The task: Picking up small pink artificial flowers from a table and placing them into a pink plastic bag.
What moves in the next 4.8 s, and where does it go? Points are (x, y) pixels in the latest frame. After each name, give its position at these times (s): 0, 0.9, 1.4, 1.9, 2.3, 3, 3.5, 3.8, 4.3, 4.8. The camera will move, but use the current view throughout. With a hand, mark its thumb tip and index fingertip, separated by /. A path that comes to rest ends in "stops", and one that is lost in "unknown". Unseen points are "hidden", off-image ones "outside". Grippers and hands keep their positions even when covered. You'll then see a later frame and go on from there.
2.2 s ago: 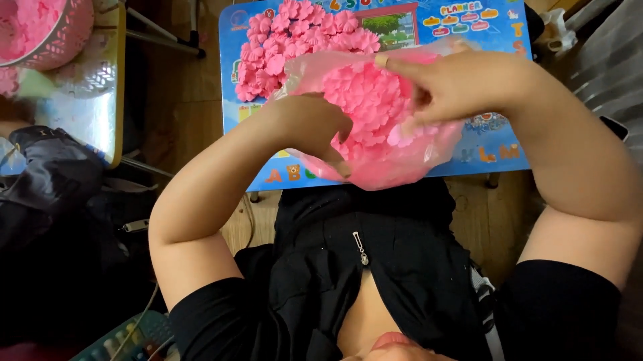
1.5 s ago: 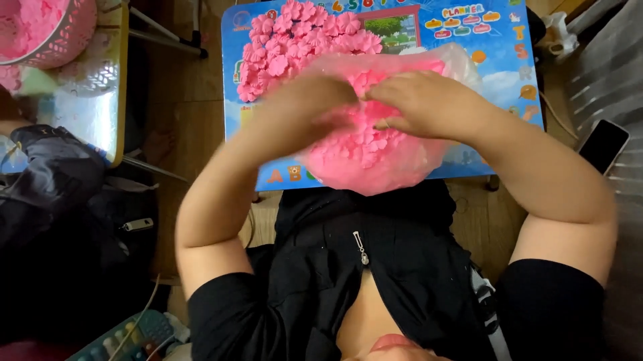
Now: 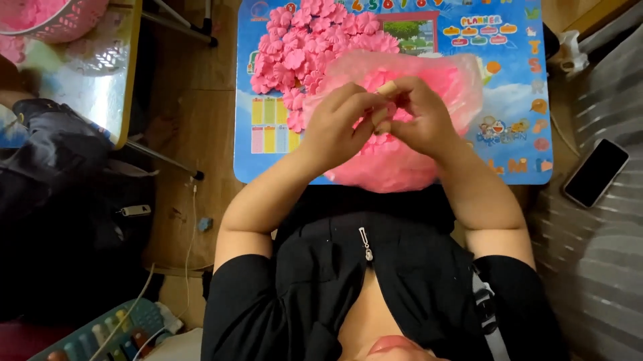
small stack of pink artificial flowers: (368, 113) (373, 98) (374, 100) (369, 103) (365, 103) (360, 93) (372, 101) (373, 103) (367, 106) (359, 96)
left hand: (380, 104)/(387, 98) (381, 113)/(380, 75) (378, 111)/(375, 72) (378, 113)/(373, 73) (372, 110)/(369, 70) (357, 99)/(350, 67) (368, 104)/(376, 73) (381, 112)/(374, 72) (368, 109)/(371, 76) (357, 102)/(352, 71)
right hand: (373, 133)/(379, 89) (384, 92)/(394, 69) (374, 106)/(382, 66) (373, 97)/(386, 72) (397, 87)/(391, 62) (382, 85)/(395, 49) (372, 106)/(379, 75) (377, 99)/(375, 76) (385, 92)/(381, 64) (396, 77)/(411, 40)

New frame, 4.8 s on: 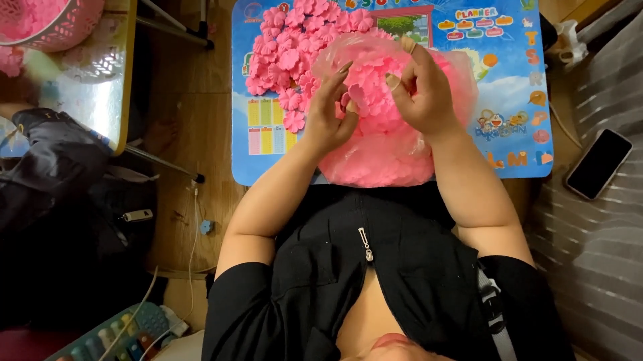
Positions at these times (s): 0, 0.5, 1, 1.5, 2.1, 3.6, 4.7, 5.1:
small stack of pink artificial flowers: (354, 97) (362, 96) (362, 97) (368, 103) (362, 99) (364, 103) stops
left hand: (352, 104)/(345, 72) (362, 104)/(353, 75) (359, 104)/(351, 76) (367, 116)/(364, 77) (352, 109)/(354, 75) (361, 107)/(358, 76) (365, 106)/(364, 69) (358, 110)/(358, 74)
right hand: (390, 77)/(403, 40) (368, 113)/(372, 76) (380, 95)/(387, 50) (376, 101)/(376, 75) (400, 70)/(411, 40) (395, 76)/(390, 49) (372, 97)/(375, 87) (392, 83)/(383, 64)

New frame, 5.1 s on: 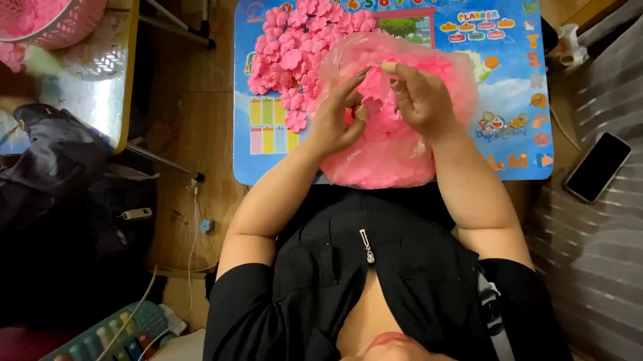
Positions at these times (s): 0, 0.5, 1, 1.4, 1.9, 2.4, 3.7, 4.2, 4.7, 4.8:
left hand: (360, 111)/(362, 75) (361, 110)/(362, 77) (369, 109)/(373, 76) (381, 130)/(370, 77) (371, 112)/(378, 73) (361, 112)/(362, 72) (360, 117)/(365, 75) (362, 108)/(362, 71) (359, 113)/(360, 74) (359, 115)/(361, 75)
right hand: (395, 84)/(386, 66) (374, 121)/(388, 79) (372, 103)/(379, 89) (372, 98)/(375, 93) (378, 94)/(381, 79) (383, 82)/(402, 52) (403, 77)/(400, 62) (374, 107)/(369, 99) (401, 93)/(386, 74) (400, 99)/(386, 80)

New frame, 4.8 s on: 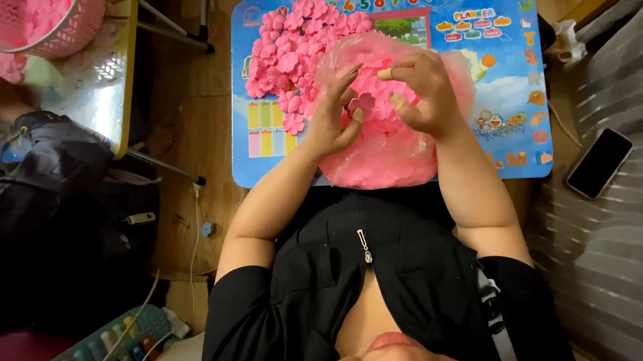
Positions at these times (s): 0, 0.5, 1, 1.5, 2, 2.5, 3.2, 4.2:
left hand: (356, 114)/(356, 74) (368, 114)/(367, 68) (363, 112)/(365, 67) (369, 119)/(368, 74) (370, 118)/(368, 74) (357, 119)/(362, 74) (361, 117)/(367, 72) (363, 115)/(362, 73)
right hand: (395, 98)/(381, 78) (366, 101)/(367, 87) (404, 75)/(396, 59) (363, 113)/(372, 86) (372, 96)/(371, 91) (405, 72)/(403, 47) (375, 105)/(376, 76) (376, 114)/(381, 68)

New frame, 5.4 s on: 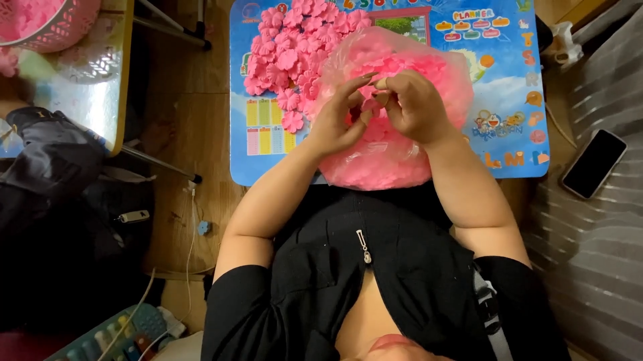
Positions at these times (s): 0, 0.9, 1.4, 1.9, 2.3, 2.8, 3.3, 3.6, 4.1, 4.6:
small stack of pink artificial flowers: (369, 103) (366, 103) (367, 102) (349, 103) (357, 107) (364, 101) (365, 103) (358, 107) (358, 100) (366, 106)
left hand: (367, 113)/(369, 77) (366, 114)/(372, 75) (373, 113)/(376, 81) (353, 106)/(345, 68) (354, 108)/(355, 73) (384, 118)/(372, 62) (370, 108)/(370, 72) (363, 118)/(369, 72) (360, 110)/(351, 69) (372, 117)/(365, 69)
right hand: (375, 94)/(378, 85) (361, 104)/(367, 94) (369, 100)/(377, 90) (387, 76)/(391, 59) (360, 129)/(364, 80) (362, 107)/(367, 84) (370, 99)/(373, 81) (383, 89)/(391, 68) (392, 77)/(398, 52) (375, 104)/(374, 86)

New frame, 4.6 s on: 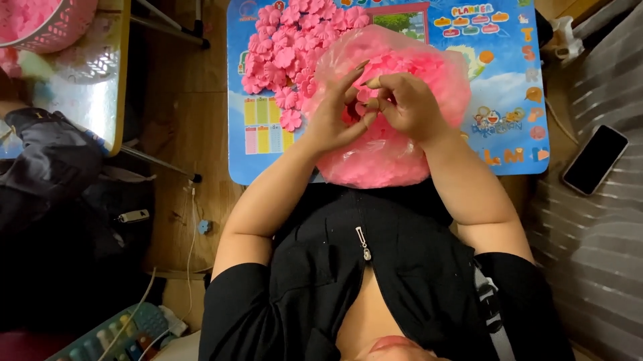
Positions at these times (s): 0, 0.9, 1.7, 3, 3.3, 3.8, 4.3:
left hand: (371, 116)/(363, 67) (380, 128)/(375, 73) (361, 105)/(347, 64) (358, 111)/(351, 69) (362, 116)/(360, 74) (368, 111)/(365, 69) (371, 116)/(363, 69)
right hand: (373, 102)/(372, 85) (367, 106)/(361, 78) (390, 81)/(405, 38) (384, 81)/(408, 30) (366, 111)/(372, 74) (373, 94)/(367, 83) (368, 98)/(360, 87)

